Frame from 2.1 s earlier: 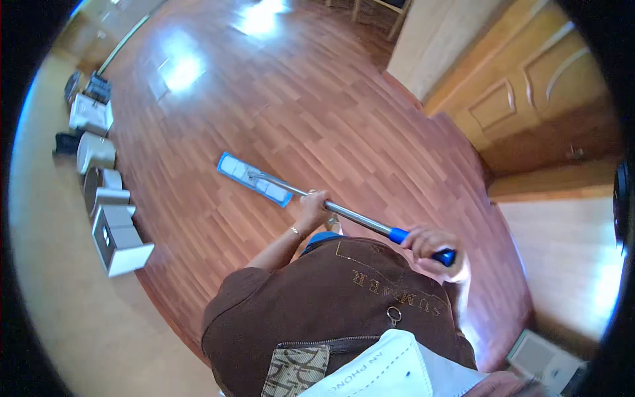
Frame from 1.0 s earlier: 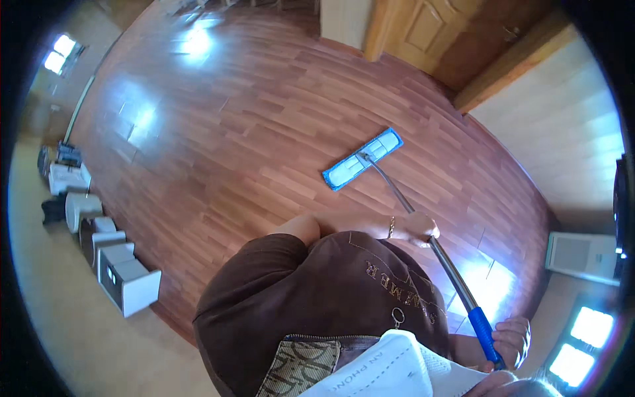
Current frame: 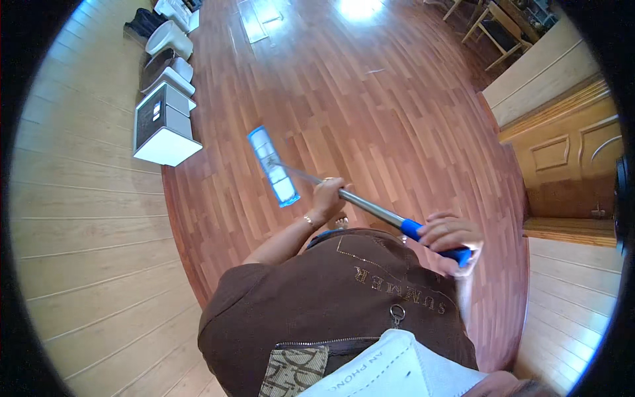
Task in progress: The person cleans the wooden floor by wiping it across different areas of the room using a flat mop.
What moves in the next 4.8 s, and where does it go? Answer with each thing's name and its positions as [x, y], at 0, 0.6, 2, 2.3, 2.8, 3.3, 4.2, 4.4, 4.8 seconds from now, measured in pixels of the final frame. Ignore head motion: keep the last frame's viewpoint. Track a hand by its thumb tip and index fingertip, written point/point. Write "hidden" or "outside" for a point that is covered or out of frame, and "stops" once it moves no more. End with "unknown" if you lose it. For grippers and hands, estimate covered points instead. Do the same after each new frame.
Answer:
flat mop with blue head and metal pole: [349, 197] [386, 214] [304, 149] [266, 185] [313, 254] [368, 335] [253, 325] [208, 294] [179, 291]
left hand: [349, 187]/[339, 192] [382, 214]/[382, 210] [314, 149]/[310, 148] [280, 173]/[273, 178] [321, 233]/[315, 236] [380, 306]/[373, 302] [280, 300]/[278, 297] [238, 270]/[236, 269] [205, 265]/[202, 266]
right hand: [431, 272]/[434, 250] [478, 315]/[481, 298] [333, 204]/[340, 204] [306, 234]/[311, 231] [362, 343]/[367, 341] outside outside [200, 376]/[213, 369] [181, 348]/[180, 347]

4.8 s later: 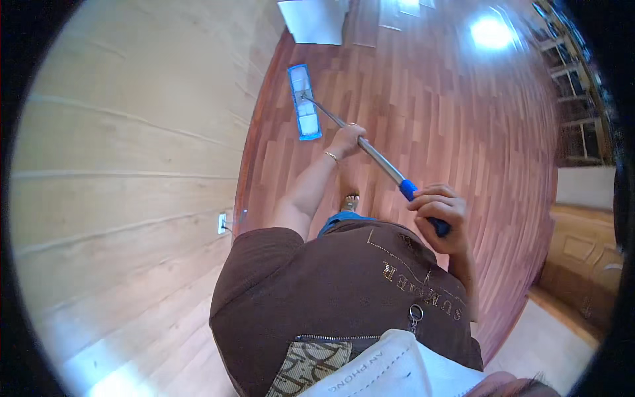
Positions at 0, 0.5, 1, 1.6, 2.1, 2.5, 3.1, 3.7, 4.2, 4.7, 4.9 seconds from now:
flat mop with blue head and metal pole: [367, 147] [359, 270] [332, 317] [338, 307] [398, 273] [332, 217] [336, 202] [348, 77] [436, 32] hidden hidden
left hand: [369, 144]/[362, 142] [359, 233]/[351, 236] [328, 284]/[323, 282] [347, 258]/[338, 258] [404, 236]/[398, 224] [292, 363]/[251, 299] [213, 268]/[199, 257] outside outside unknown
right hand: [420, 218]/[425, 216] [437, 353]/[442, 334] [376, 372]/[374, 368] [340, 394]/[346, 394] [353, 374]/[341, 372] [333, 233]/[344, 218] [332, 192]/[334, 191] [353, 111]/[355, 112] [408, 79]/[411, 82] [528, 38]/[530, 43] unknown

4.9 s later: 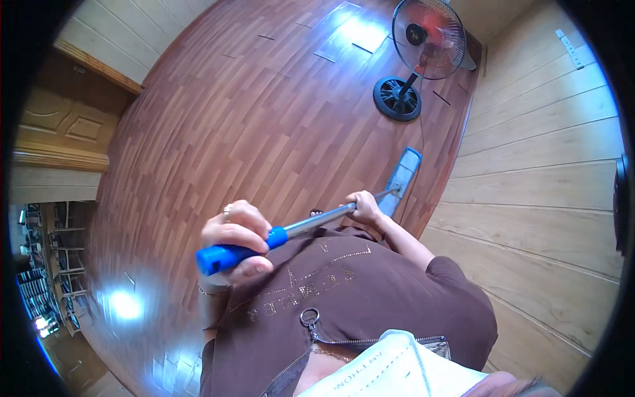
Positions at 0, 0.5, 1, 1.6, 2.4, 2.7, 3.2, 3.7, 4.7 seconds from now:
flat mop with blue head and metal pole: [335, 212] [416, 182] [407, 169] [392, 201] [369, 182] [353, 157] [391, 170] [410, 171] [404, 172]
left hand: [275, 270]/[264, 248] [474, 367]/[468, 339] [430, 194]/[429, 192] [437, 200]/[432, 200] [410, 208]/[411, 196] [430, 205]/[434, 199] [437, 190]/[439, 182] [440, 178]/[441, 168] [434, 178]/[436, 168]
right hand: [348, 213]/[350, 209] [385, 183]/[388, 178] [388, 166]/[388, 162] [371, 210]/[368, 206] [356, 173]/[357, 174] [353, 177]/[354, 177] [414, 169]/[413, 165] [437, 170]/[438, 163] [431, 170]/[433, 163]

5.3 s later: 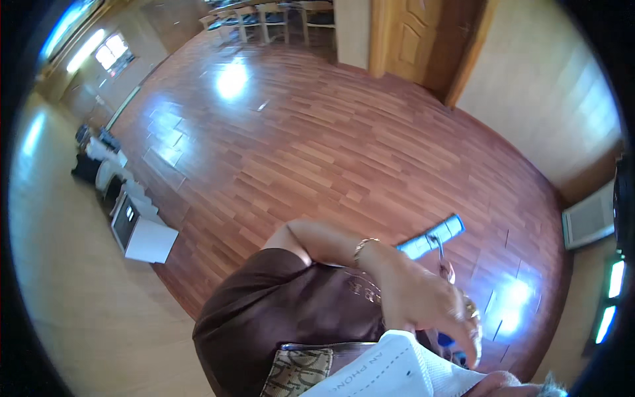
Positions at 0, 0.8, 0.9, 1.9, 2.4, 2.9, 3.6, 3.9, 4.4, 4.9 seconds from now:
flat mop with blue head and metal pole: [442, 254] [324, 250] [316, 250] [435, 257] [465, 301] [467, 270] [425, 211] [433, 225] [414, 216] [317, 220]
left hand: [412, 370]/[469, 362] [263, 346]/[271, 347] [254, 353]/[261, 352] [409, 292]/[418, 279] [459, 299]/[457, 292] [461, 280]/[451, 274] [447, 285]/[455, 267] [426, 232]/[424, 227] [418, 228]/[409, 222] [328, 219]/[318, 225]
right hand: [443, 234]/[441, 232] [324, 249]/[323, 243] [314, 249]/[313, 244] [420, 256]/[424, 253] [450, 302]/[451, 300] [451, 270]/[451, 268] [418, 231]/[421, 212] [455, 279]/[472, 260] [463, 281]/[470, 271] [385, 254]/[385, 241]

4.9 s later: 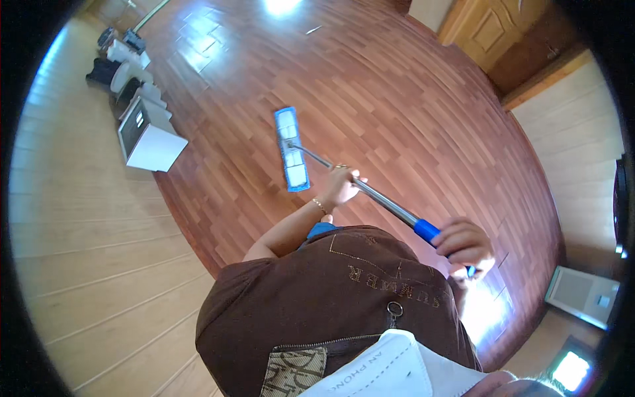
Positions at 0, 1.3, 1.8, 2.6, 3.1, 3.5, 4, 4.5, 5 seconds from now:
flat mop with blue head and metal pole: [364, 188] [381, 189] [409, 248] [414, 213] [378, 222] [320, 207] [287, 119] [341, 79] [382, 151]
left hand: [365, 182]/[352, 185] [379, 194]/[373, 191] [401, 256]/[404, 251] [403, 197]/[399, 192] [355, 199]/[350, 201] [311, 193]/[305, 196] [294, 121]/[288, 124] [349, 96]/[341, 92] [383, 179]/[385, 177]
right hand: [447, 278]/[450, 261] [457, 302]/[458, 285] [382, 369]/[390, 368] [437, 311]/[447, 296] [440, 282]/[442, 274] [375, 228]/[375, 225] [322, 138]/[320, 137] [348, 108]/[349, 103] [305, 177]/[324, 173]

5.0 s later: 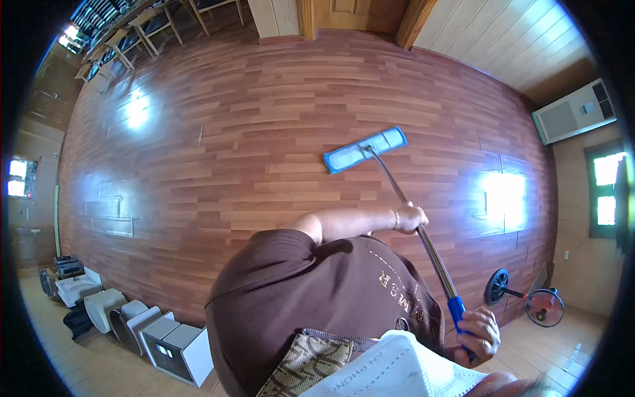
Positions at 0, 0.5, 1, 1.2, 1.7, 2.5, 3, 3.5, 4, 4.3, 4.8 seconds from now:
flat mop with blue head and metal pole: [423, 234] [412, 201] [381, 185] [397, 196] [428, 163] hidden hidden hidden hidden hidden hidden
left hand: [417, 232]/[416, 229] [402, 198]/[403, 197] [367, 174]/[358, 176] [366, 185]/[359, 191] [371, 177]/[370, 187] [597, 126]/[588, 127] unknown
right hand: [453, 350]/[462, 337] [460, 311]/[469, 298] [457, 233]/[464, 221] [490, 226]/[490, 214] [536, 121]/[533, 116] unknown

